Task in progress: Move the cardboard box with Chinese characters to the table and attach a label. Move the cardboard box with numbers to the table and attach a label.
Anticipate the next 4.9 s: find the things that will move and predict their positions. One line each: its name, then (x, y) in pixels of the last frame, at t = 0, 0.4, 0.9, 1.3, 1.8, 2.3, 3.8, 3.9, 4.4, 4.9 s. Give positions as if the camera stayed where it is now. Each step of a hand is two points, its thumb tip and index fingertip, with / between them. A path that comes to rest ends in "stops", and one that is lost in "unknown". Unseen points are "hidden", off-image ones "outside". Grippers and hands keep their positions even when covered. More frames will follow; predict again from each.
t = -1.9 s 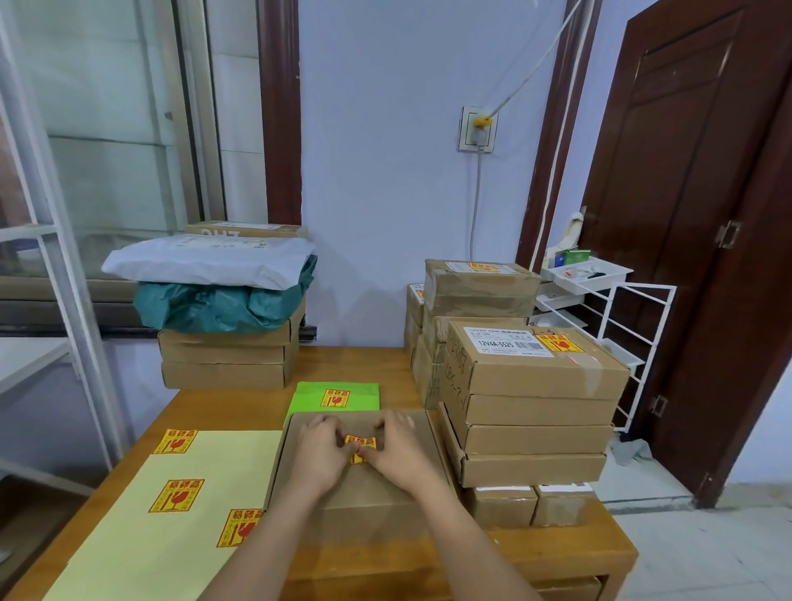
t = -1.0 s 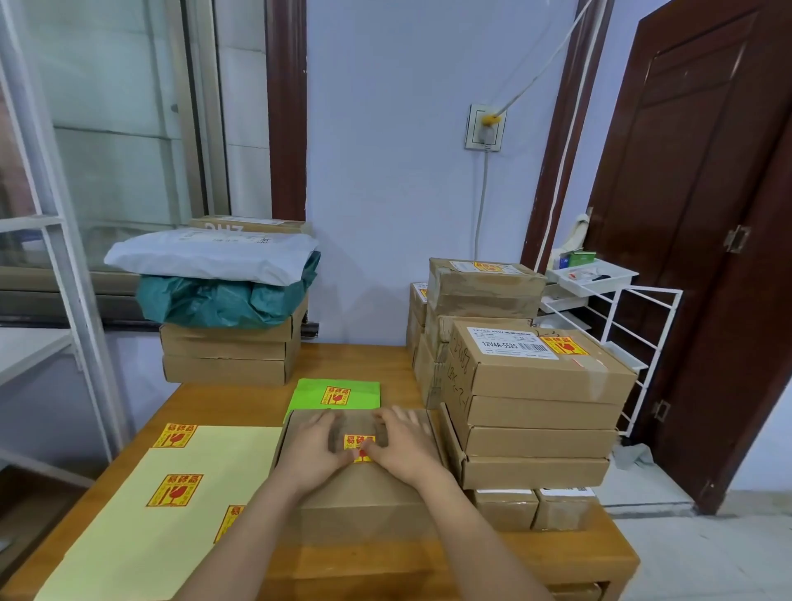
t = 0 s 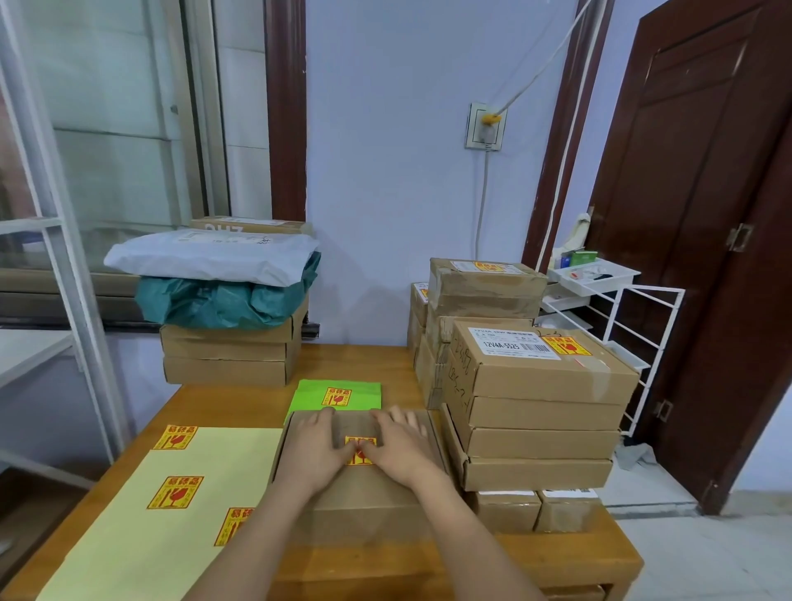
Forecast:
wide cardboard box with handwritten Chinese characters: (359, 475) (359, 475) (359, 475) (357, 477) (354, 477) (344, 461) (356, 344) (356, 341) (356, 341) (361, 344)
left hand: (357, 434)/(336, 410) (344, 425)/(334, 404) (325, 446)/(326, 424) (327, 455)/(293, 430) (309, 456)/(292, 462) (277, 448)/(279, 460) (304, 341)/(295, 326) (305, 340)/(296, 321) (298, 339)/(295, 329) (306, 338)/(298, 333)
right hand: (359, 438)/(371, 406) (376, 435)/(371, 407) (368, 449)/(373, 416) (372, 456)/(374, 425) (405, 461)/(415, 442) (395, 414)/(404, 389) (400, 352)/(405, 326) (399, 351)/(405, 327) (409, 346)/(428, 328) (410, 350)/(428, 353)

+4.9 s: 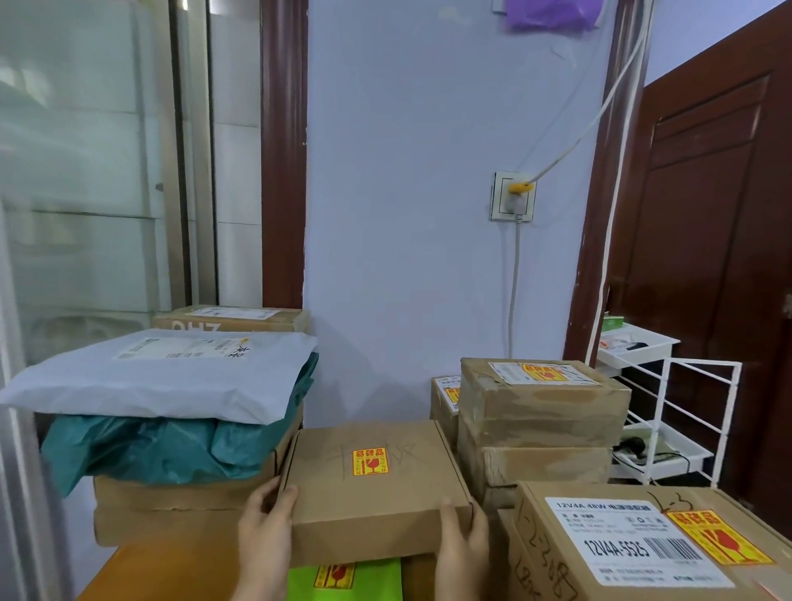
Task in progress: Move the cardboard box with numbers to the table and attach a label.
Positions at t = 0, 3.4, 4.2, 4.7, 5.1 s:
wide cardboard box with handwritten Chinese characters: (372, 487) (370, 471) (371, 476) (372, 471) (379, 503)
left hand: (293, 485)/(283, 473) (318, 506)/(286, 477) (321, 510)/(316, 489) (333, 503)/(321, 479) (353, 505)/(343, 490)
right hand: (443, 500)/(466, 498) (393, 519)/(415, 494) (409, 513)/(421, 493) (404, 515)/(424, 478) (382, 540)/(399, 498)

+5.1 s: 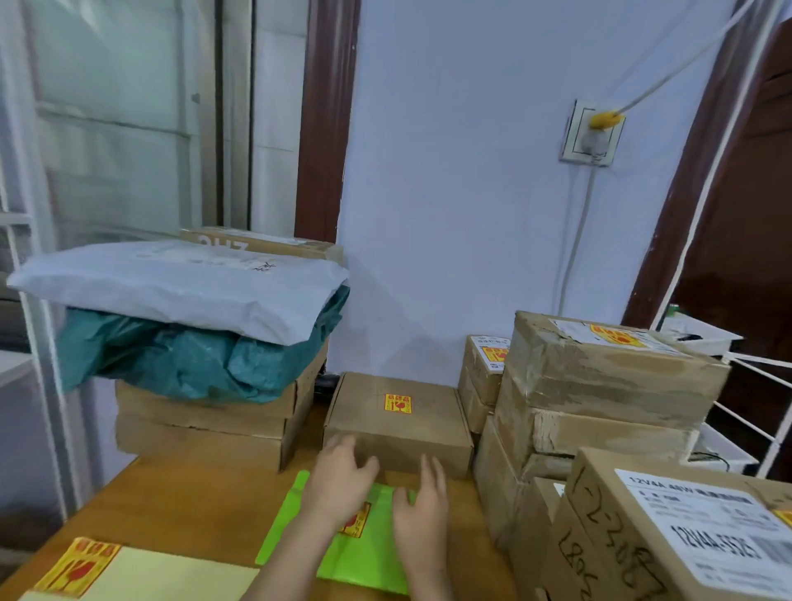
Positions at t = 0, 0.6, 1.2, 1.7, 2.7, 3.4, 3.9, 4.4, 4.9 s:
taped cardboard box with 12V4A-5525 label: (687, 533) (687, 533) (645, 476) (653, 482) (504, 353) (411, 369) (403, 363) (390, 390) (393, 407)
left hand: (373, 450)/(363, 435) (392, 444)/(382, 412) (621, 478)/(568, 425) (700, 500)/(620, 490) (419, 349)/(409, 318) (333, 375)/(340, 369) (349, 368)/(341, 385) (355, 391)/(325, 380) (365, 413)/(329, 385)
right hand: (399, 490)/(421, 452) (418, 448)/(413, 420) outside outside (718, 371)/(686, 331) (503, 341)/(520, 312) (464, 325)/(476, 319) (443, 384)/(459, 377) (432, 426)/(457, 408)

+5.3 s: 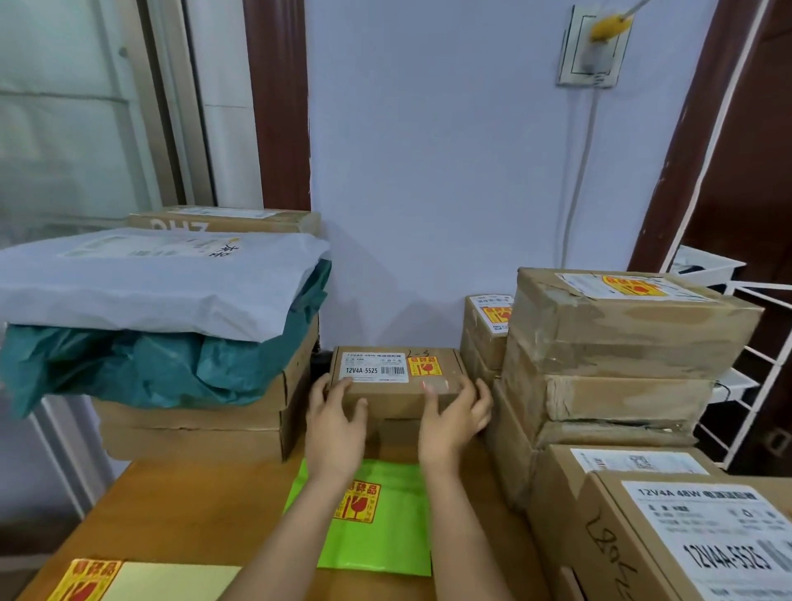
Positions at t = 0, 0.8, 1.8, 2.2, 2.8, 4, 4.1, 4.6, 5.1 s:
taped cardboard box with 12V4A-5525 label: (396, 378) (404, 361) (393, 378) stops
cardboard box with 12V4A-5525 label and small pink sticker: (693, 543) (693, 543) (693, 543) (693, 543) (693, 543) (622, 431) (580, 421) (403, 403) (391, 392)
left hand: (359, 398)/(348, 377) (370, 399)/(346, 368) (387, 405)/(364, 369) (378, 437)/(369, 387) (499, 493)/(468, 401) (558, 496)/(546, 437) (491, 491)/(481, 429) (308, 444)/(290, 453) (317, 408)/(309, 418)
right hand: (426, 388)/(458, 381) (432, 395)/(457, 376) (409, 408)/(432, 377) (407, 415)/(407, 398) (569, 367)/(552, 364) outside outside (517, 395)/(512, 384) (472, 392)/(491, 366)

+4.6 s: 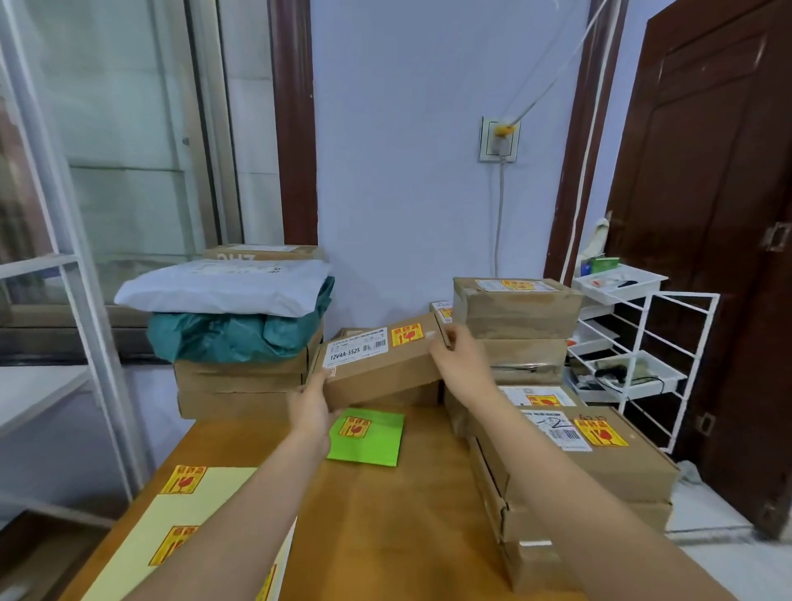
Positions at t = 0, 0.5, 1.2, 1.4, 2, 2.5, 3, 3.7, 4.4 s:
cardboard box with 12V4A-5525 label and small pink sticker: (381, 358) (375, 360) (382, 342) (379, 337) (384, 334) (382, 331) (382, 328) (383, 327) (381, 321)
left hand: (328, 369)/(316, 379) (329, 362)/(324, 371) (345, 340)/(329, 338) (343, 337)/(328, 337) (351, 337)/(327, 334) (348, 343)/(336, 337) (344, 349)/(336, 333) (345, 352)/(339, 334) (361, 358)/(356, 343)
right hand: (433, 332)/(433, 331) (421, 348)/(434, 334) (416, 349)/(436, 335) (413, 346)/(431, 331) (405, 358)/(434, 333) (403, 363)/(422, 341) (396, 374)/(418, 346) (392, 371)/(415, 348) (392, 356)/(401, 347)

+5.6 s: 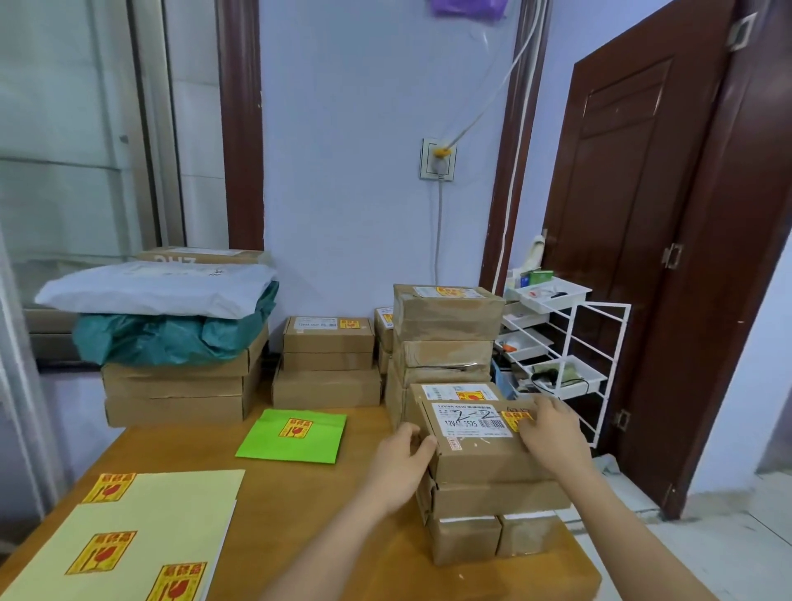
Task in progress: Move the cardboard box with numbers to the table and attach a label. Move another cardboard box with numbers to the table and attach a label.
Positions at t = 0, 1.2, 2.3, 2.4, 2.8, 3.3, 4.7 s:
labeled cardboard box with handwritten 2-2: (483, 436) (441, 392) (336, 354) (335, 347) (332, 327) (328, 324) (327, 319)
left hand: (432, 431)/(423, 428) (376, 378)/(378, 389) (279, 341)/(275, 354) (278, 336)/(275, 347) (280, 322)/(282, 320) (282, 319)/(281, 311) (292, 332)/(275, 316)
right hand: (528, 419)/(532, 407) (509, 373)/(506, 368) (394, 342)/(394, 324) (389, 338)/(390, 319) (374, 321)/(379, 301) (363, 321)/(368, 304) (361, 332)/(375, 305)

